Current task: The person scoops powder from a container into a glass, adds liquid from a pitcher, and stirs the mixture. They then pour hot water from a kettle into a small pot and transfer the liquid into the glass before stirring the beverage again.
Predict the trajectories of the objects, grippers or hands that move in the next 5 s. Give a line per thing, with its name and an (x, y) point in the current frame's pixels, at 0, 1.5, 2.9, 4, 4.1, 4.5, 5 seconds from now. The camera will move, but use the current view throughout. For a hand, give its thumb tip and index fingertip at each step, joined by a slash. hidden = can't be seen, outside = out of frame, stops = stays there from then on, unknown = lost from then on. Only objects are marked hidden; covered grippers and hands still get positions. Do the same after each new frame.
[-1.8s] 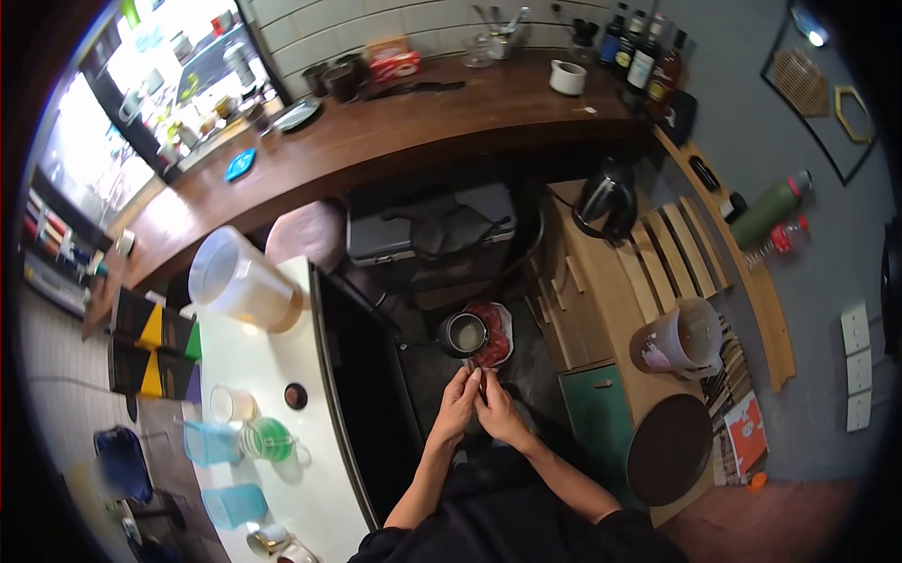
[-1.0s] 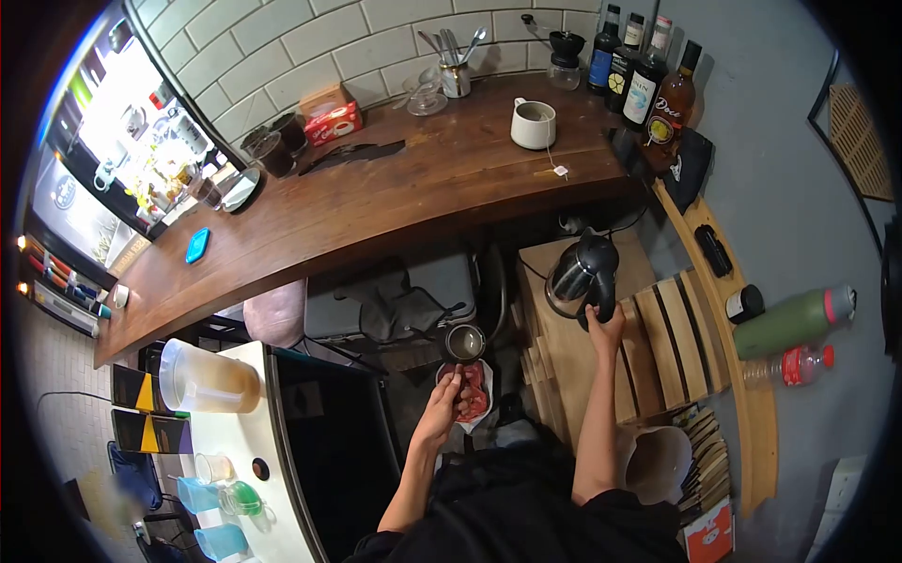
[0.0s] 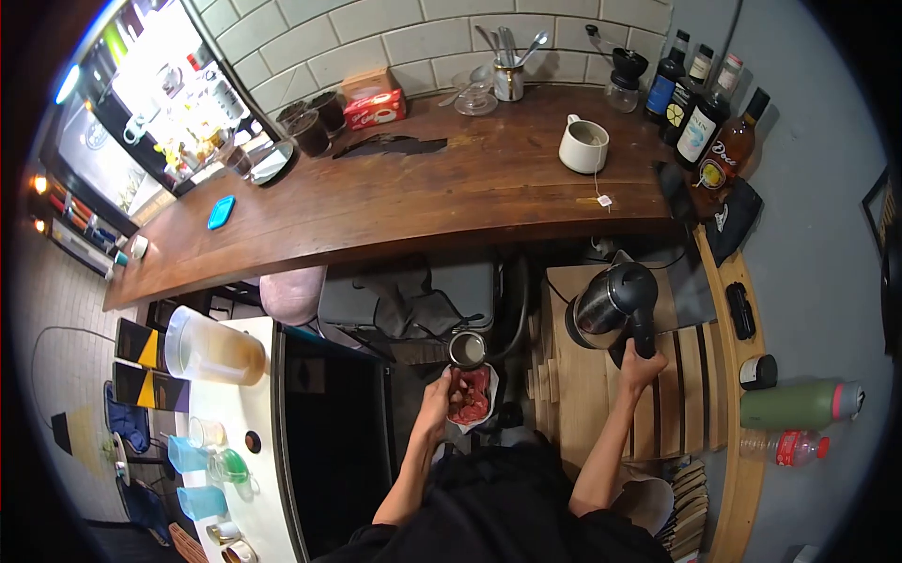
steel and black electric kettle: (612, 305) (312, 482) (316, 473) (334, 454) (338, 451) stops
small black gooseneck pot: (467, 350) (341, 422) (341, 416) (344, 403) stops
left hand: (448, 365)/(465, 381) (336, 435)/(353, 445) (334, 427)/(349, 440) (336, 413)/(349, 426) stops
right hand: (631, 333)/(635, 333) (387, 444)/(391, 429) (372, 429)/(377, 409) (373, 409)/(380, 381) (375, 408)/(382, 376) stops

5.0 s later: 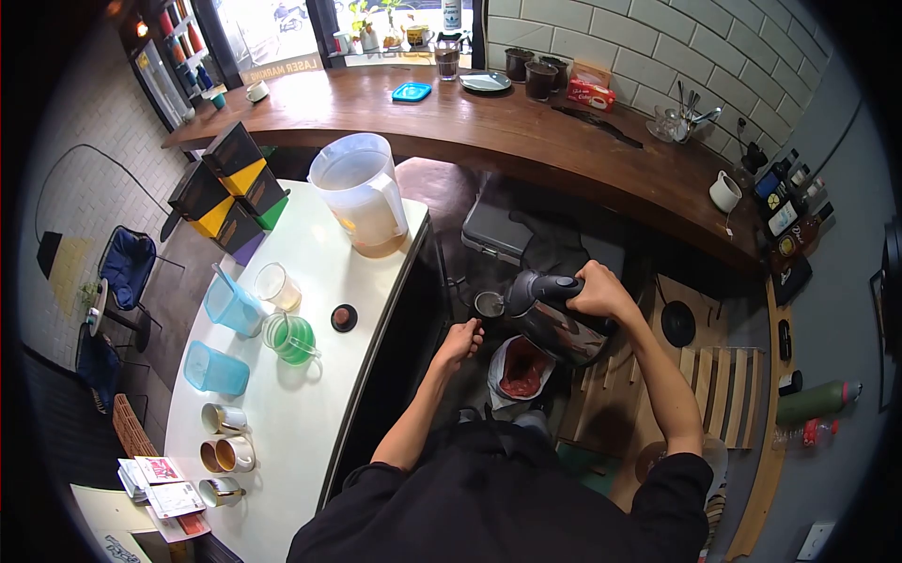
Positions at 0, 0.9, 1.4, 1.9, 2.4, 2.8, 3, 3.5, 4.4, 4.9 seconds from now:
steel and black electric kettle: (560, 317) (560, 315) (560, 314) (562, 313) (566, 313) (564, 312) (564, 312) (569, 310) (596, 314) (621, 317)
small black gooseneck pot: (488, 305) (488, 302) (489, 300) (491, 299) (494, 299) (494, 297) (495, 297) (498, 296) (530, 294) (553, 296)
left hand: (474, 313)/(481, 330) (474, 309)/(481, 327) (474, 309)/(481, 327) (476, 308)/(484, 326) (478, 308)/(486, 324) (479, 306)/(486, 323) (479, 306)/(486, 323) (483, 304)/(490, 321) (514, 301)/(520, 320) (537, 303)/(543, 321)
right hand: (572, 302)/(579, 279) (572, 301)/(578, 279) (575, 296)/(583, 283) (577, 297)/(584, 281) (581, 296)/(588, 283) (580, 296)/(588, 286) (581, 296)/(588, 285) (586, 298)/(592, 281) (615, 302)/(619, 284) (639, 305)/(640, 290)

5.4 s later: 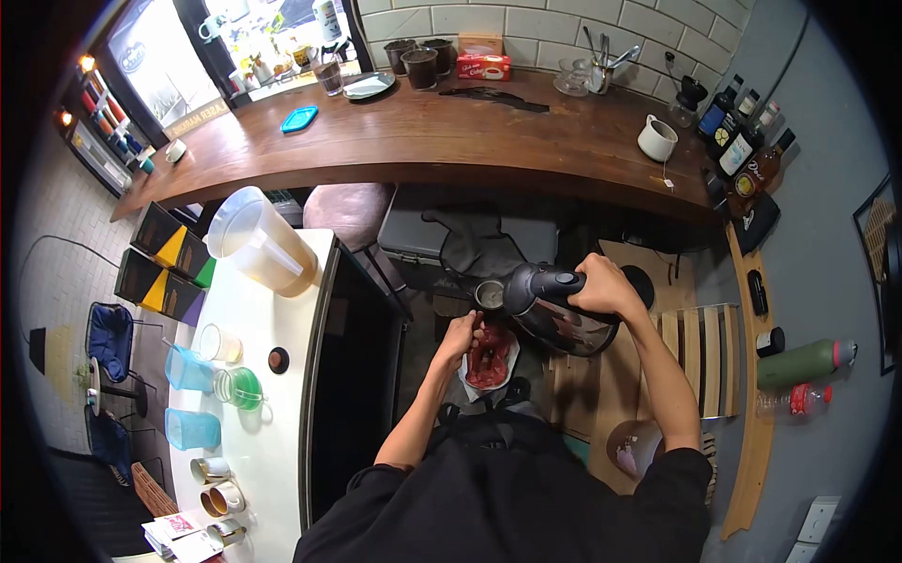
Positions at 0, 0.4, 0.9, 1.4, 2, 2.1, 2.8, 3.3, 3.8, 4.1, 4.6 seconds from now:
steel and black electric kettle: (560, 308) (569, 309) (578, 306) (637, 284) (652, 275) (652, 275) (650, 278) (648, 284) (648, 284) (648, 284) hidden
small black gooseneck pot: (489, 296) (501, 294) (514, 290) (524, 288) (532, 283) (531, 282) (521, 284) (441, 309) (343, 352) (313, 371) (283, 376)
left hand: (472, 306)/(482, 323) (483, 305)/(493, 321) (497, 300)/(504, 317) (507, 298)/(514, 315) (515, 293)/(522, 310) (515, 293)/(522, 309) (505, 296)/(513, 313) (426, 325)/(440, 343) (333, 372)/(351, 386) (308, 391)/(325, 402) (283, 398)/(301, 403)
right hand: (576, 296)/(579, 279) (589, 300)/(590, 286) (609, 307)/(612, 303) (651, 303)/(651, 304) (664, 289)/(665, 288) (662, 289)/(663, 288) (656, 298)/(657, 299) (626, 315)/(639, 327) (441, 317)/(441, 319) (343, 333)/(345, 333) (285, 353)/(264, 345)

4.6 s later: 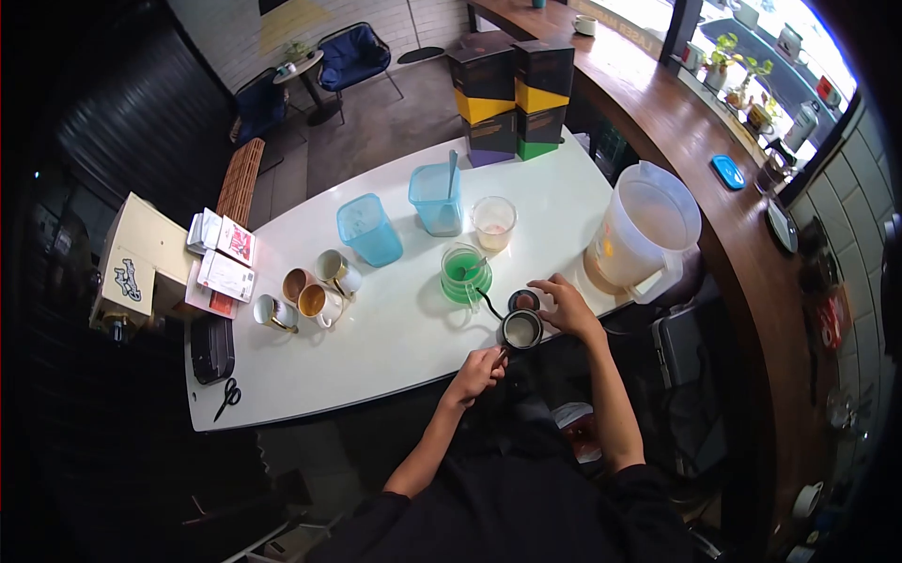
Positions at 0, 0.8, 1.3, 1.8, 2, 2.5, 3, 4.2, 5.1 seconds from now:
small black gooseneck pot: (521, 329) (533, 310) (548, 287) (551, 267) (551, 262) (547, 257) (544, 261) (544, 234) (552, 230)
round black lid with brown knob: (524, 301) (574, 297) (559, 280) (556, 264) (557, 257) (554, 255) (552, 257) (548, 233) (554, 228)
glass mug of green drink: (465, 274) (465, 274) (465, 274) (465, 274) (465, 274) (465, 274) (463, 273) (487, 275) hidden
left hand: (497, 342)/(504, 363) (511, 323)/(518, 344) (529, 299)/(537, 319) (535, 283)/(545, 303) (538, 278)/(548, 298) (491, 326)/(500, 330) (464, 295)/(446, 248) (499, 290)/(482, 249) unknown
right hand: (538, 310)/(532, 282) (572, 303)/(581, 289) (555, 290)/(566, 274) (551, 274)/(563, 260) (554, 267)/(567, 249) (529, 287)/(569, 250) (543, 297)/(568, 251) (562, 274)/(558, 226) (573, 276)/(564, 226)

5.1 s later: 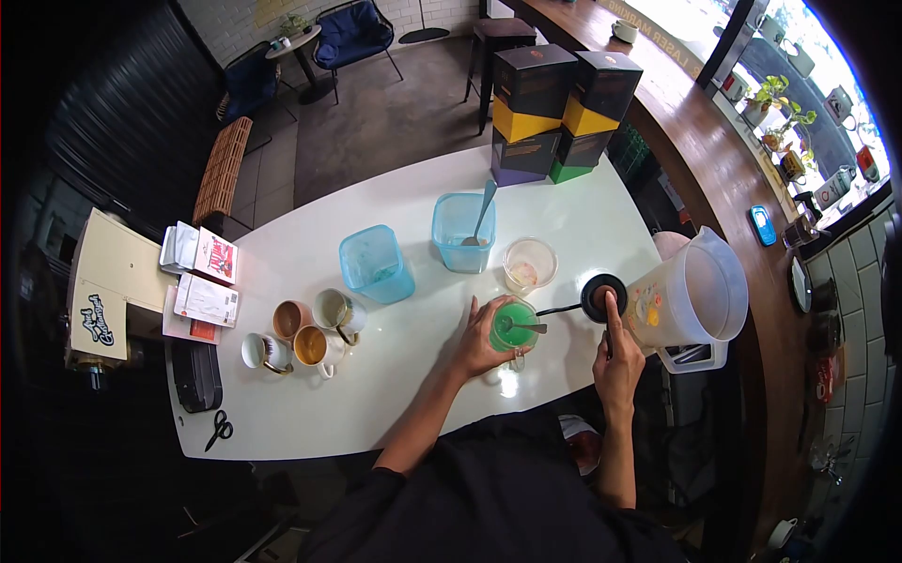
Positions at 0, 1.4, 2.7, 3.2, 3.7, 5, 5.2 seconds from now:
glass mug of green drink: hidden (492, 322) (509, 347) stops
large translucent plastic pitcher: (688, 296) (688, 296) (689, 313) (675, 362) (628, 356) (598, 371) (601, 372)
right hand: (611, 341)/(614, 291) (587, 323)/(616, 286) (736, 354)/(713, 378) (738, 378)/(725, 401) (679, 371)/(691, 358) (602, 368)/(636, 365) (600, 368)/(637, 366)

